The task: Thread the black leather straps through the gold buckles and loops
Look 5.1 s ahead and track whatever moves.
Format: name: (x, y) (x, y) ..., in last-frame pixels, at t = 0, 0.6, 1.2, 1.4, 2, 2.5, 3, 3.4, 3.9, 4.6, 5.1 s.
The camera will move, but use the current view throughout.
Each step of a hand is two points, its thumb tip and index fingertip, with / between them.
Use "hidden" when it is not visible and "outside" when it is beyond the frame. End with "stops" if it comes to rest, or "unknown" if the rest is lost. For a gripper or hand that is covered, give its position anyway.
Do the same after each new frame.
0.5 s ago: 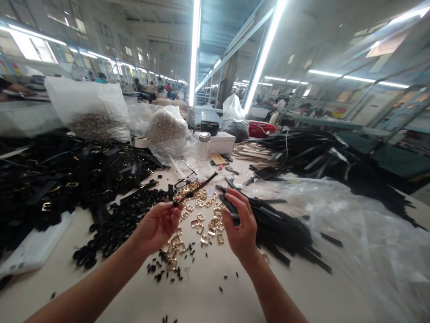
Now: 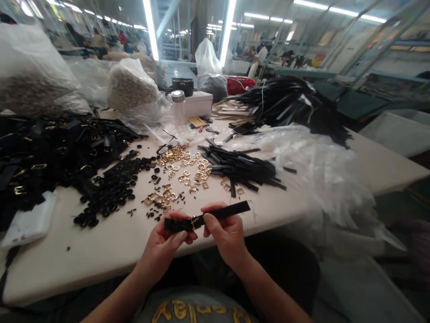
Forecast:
black leather strap with gold buckle: (205, 218) (217, 251) (213, 259) (209, 266) (201, 269) (202, 279) (200, 274) (199, 271) (199, 268) (203, 251) (197, 264)
left hand: (186, 229)/(183, 220) (205, 265)/(201, 246) (198, 262)/(194, 243) (195, 257)/(193, 240) (194, 266)/(192, 249) (189, 269)/(188, 255) (189, 266)/(188, 253) (185, 261)/(185, 247) (189, 254)/(188, 244) (182, 236)/(183, 225) (191, 259)/(191, 245)
right hand: (206, 215)/(203, 213) (223, 242)/(221, 241) (223, 263)/(220, 252) (215, 282)/(211, 264) (211, 279)/(207, 281) (207, 288)/(209, 290) (206, 286)/(207, 275) (205, 282)/(207, 282) (203, 274)/(203, 281) (206, 260)/(206, 271) (200, 270)/(202, 283)

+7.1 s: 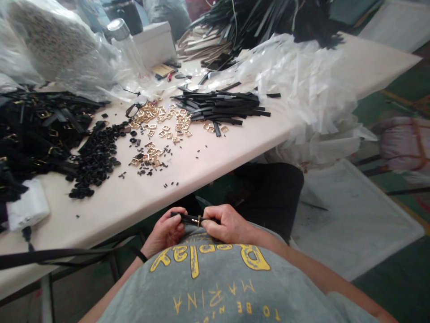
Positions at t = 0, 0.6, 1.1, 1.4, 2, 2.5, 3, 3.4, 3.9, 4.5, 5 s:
black leather strap with gold buckle: (195, 220) (193, 215) (195, 214) (192, 213) (192, 212) (197, 219) (197, 211) (195, 209) (196, 215) (193, 209) (186, 169)
left hand: (181, 215)/(182, 211) (185, 214)/(187, 209) (187, 211)/(188, 206) (189, 212)/(189, 206) (192, 215)/(191, 213) (195, 221)/(193, 219) (193, 215)/(188, 211) (186, 212)/(187, 213) (193, 215)/(193, 194) (192, 212)/(194, 209) (181, 192)/(180, 191)
right hand: (205, 224)/(211, 232) (200, 219)/(197, 219) (204, 218)/(198, 216) (198, 215)/(197, 215) (198, 208)/(199, 209) (199, 210)/(194, 211) (190, 229)/(186, 192) (193, 221)/(187, 192) (196, 222)/(182, 201) (195, 212)/(182, 199) (194, 179)/(193, 170)

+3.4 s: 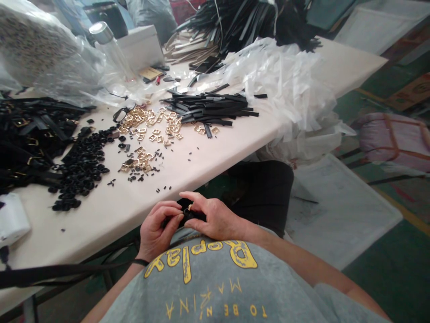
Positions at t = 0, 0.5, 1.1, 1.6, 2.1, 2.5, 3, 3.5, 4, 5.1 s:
black leather strap with gold buckle: (188, 213) (190, 219) (187, 212) (177, 172) (188, 174) (169, 198) (169, 198) (171, 198) (174, 197) (176, 205)
left hand: (179, 216)/(181, 217) (187, 219)/(185, 198) (185, 216)/(188, 212) (173, 196)/(172, 195) (182, 200)/(178, 197) (186, 207)/(183, 201) (178, 200)/(180, 196) (179, 200)/(177, 197) (179, 202)/(181, 197) (186, 206)/(183, 202)
right hand: (187, 225)/(180, 195) (191, 225)/(175, 205) (188, 215)/(175, 203) (185, 182)/(184, 173) (185, 191)/(178, 196) (183, 211)/(187, 211) (190, 209)/(188, 212) (191, 205)/(194, 211) (190, 209)/(192, 217) (193, 209)/(197, 213)

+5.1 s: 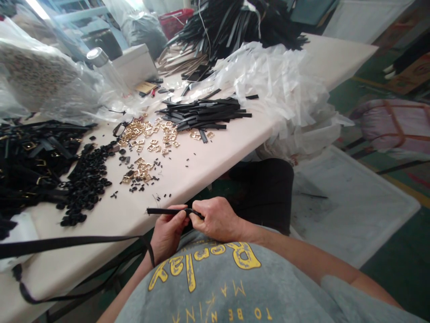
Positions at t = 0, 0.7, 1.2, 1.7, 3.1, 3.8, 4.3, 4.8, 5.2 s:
black leather strap with gold buckle: (176, 212) (176, 211) (133, 197) hidden hidden hidden hidden hidden hidden
pile of gold buckles: (150, 137) (150, 137) (150, 137) (150, 137) (150, 137) (150, 138) (138, 149) stops
left hand: (185, 213)/(183, 208) (187, 211)/(188, 210) (134, 196)/(141, 194) outside (156, 204)/(160, 199) (160, 205)/(165, 201) (161, 202)/(166, 200) stops

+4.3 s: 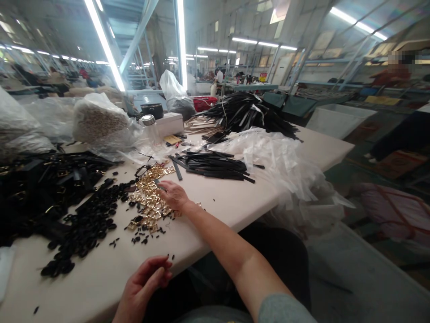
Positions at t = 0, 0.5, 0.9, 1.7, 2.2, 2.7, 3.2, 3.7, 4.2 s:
plain black leather strap: hidden (178, 163) (177, 162) (182, 255) (188, 268) (198, 264) (228, 255) (196, 280) (200, 276)
left hand: (164, 266)/(167, 262) (164, 264)/(169, 261) (166, 266)/(169, 263) (152, 250)/(157, 239) (174, 264)/(172, 256) (174, 268)/(171, 260) (196, 296)/(200, 284) (184, 270)/(183, 262) (187, 269)/(186, 254)
right hand: (157, 190)/(157, 184) (176, 177)/(178, 174) (175, 177)/(178, 171) (211, 265)/(202, 257) (206, 280)/(200, 271) (216, 269)/(215, 273) (226, 248)/(219, 247) (204, 286)/(216, 310) (199, 283)/(198, 273)

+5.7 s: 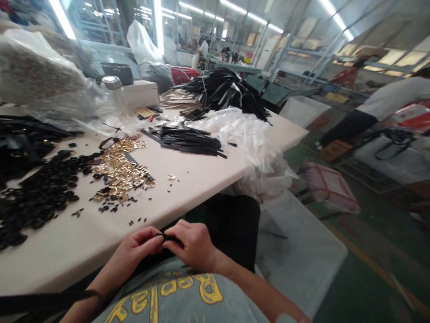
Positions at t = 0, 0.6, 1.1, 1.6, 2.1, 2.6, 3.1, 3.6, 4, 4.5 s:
plain black leather strap: (167, 238) (172, 252) (202, 250) (203, 249) (190, 236) (160, 236) (181, 227) (192, 232) (186, 232) (188, 230)
small buckle piece: hidden hidden hidden (99, 195) (109, 212) (145, 228) (146, 207) hidden hidden hidden
left hand: (163, 239)/(160, 248) (168, 257)/(168, 260) (91, 201)/(93, 199) (98, 199)/(100, 195) (106, 212)/(104, 213) (142, 225)/(140, 225) (145, 209)/(143, 210) (87, 169)/(79, 161) (78, 187)/(78, 183) (90, 167)/(86, 168)
right hand: (163, 246)/(164, 240) (174, 257)/(176, 256) (198, 251)/(196, 250) (197, 250)/(195, 248) (182, 239)/(184, 242) (155, 242)/(156, 241) (176, 230)/(177, 229) (185, 233)/(185, 233) (180, 234)/(180, 235) (182, 233)/(182, 232)

